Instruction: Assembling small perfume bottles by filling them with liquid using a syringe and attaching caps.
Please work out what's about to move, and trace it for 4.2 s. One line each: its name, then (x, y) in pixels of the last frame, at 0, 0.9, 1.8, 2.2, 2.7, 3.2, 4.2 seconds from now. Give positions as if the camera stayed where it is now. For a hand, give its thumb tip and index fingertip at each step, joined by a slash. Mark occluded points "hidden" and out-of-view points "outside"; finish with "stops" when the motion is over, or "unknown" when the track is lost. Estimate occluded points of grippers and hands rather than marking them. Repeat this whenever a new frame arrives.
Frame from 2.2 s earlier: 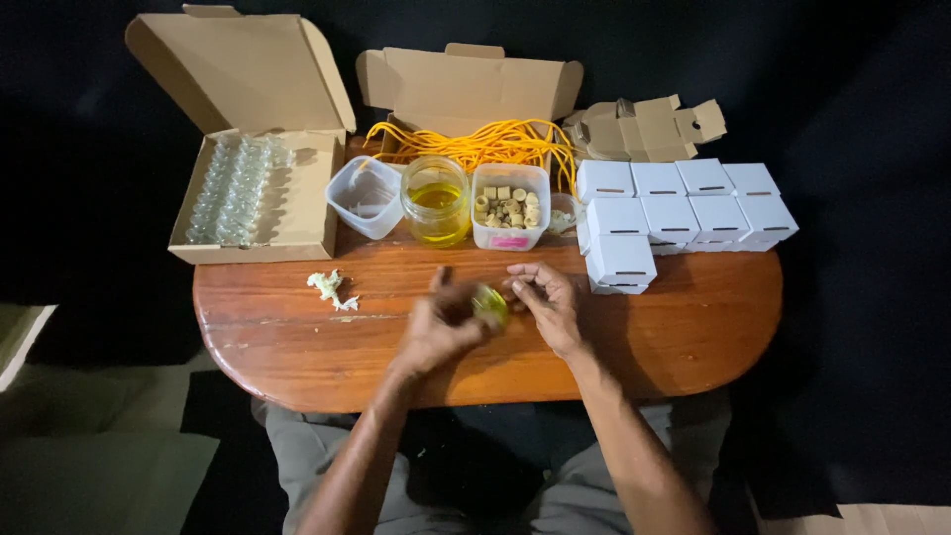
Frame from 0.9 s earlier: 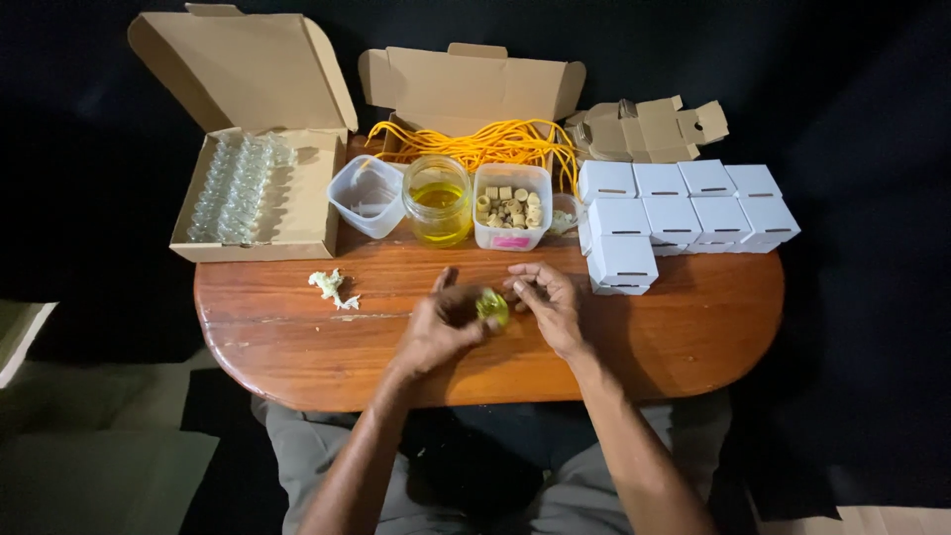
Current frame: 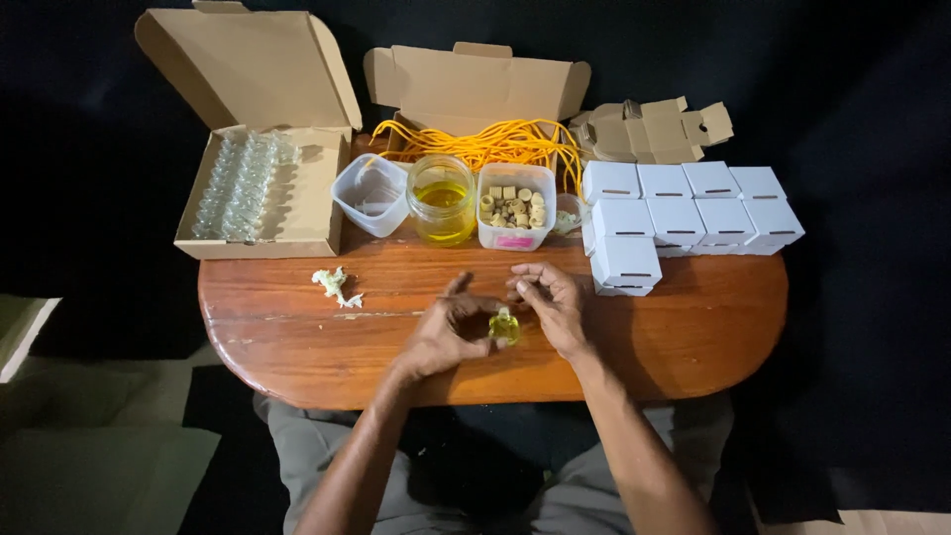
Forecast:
small glass perfume bottle with yellow liquid: (504, 327) (502, 321) (483, 291) (501, 321) (490, 298) stops
left hand: (505, 336)/(495, 321) (509, 327)/(496, 305) (504, 314)/(494, 283) (504, 329)/(496, 305) (497, 315)/(492, 289) (498, 318)/(489, 297) (505, 313)/(495, 286)

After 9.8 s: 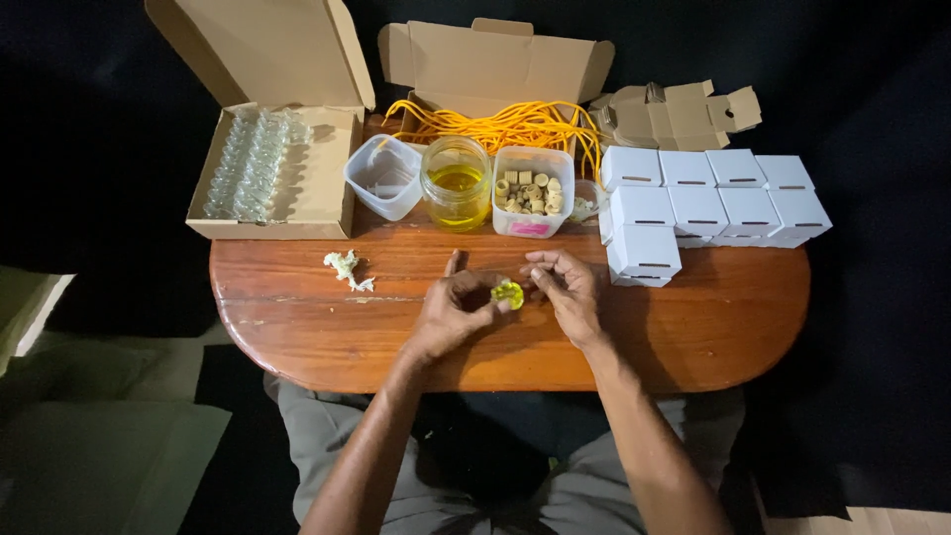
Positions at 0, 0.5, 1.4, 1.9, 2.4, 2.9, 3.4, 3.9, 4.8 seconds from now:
small glass perfume bottle with yellow liquid: (508, 294) (509, 292) (495, 275) (501, 282) (510, 291) (507, 286) stops
left hand: (517, 305)/(511, 283) (518, 308)/(505, 278) (509, 289)/(492, 261) (512, 300)/(496, 261) stops

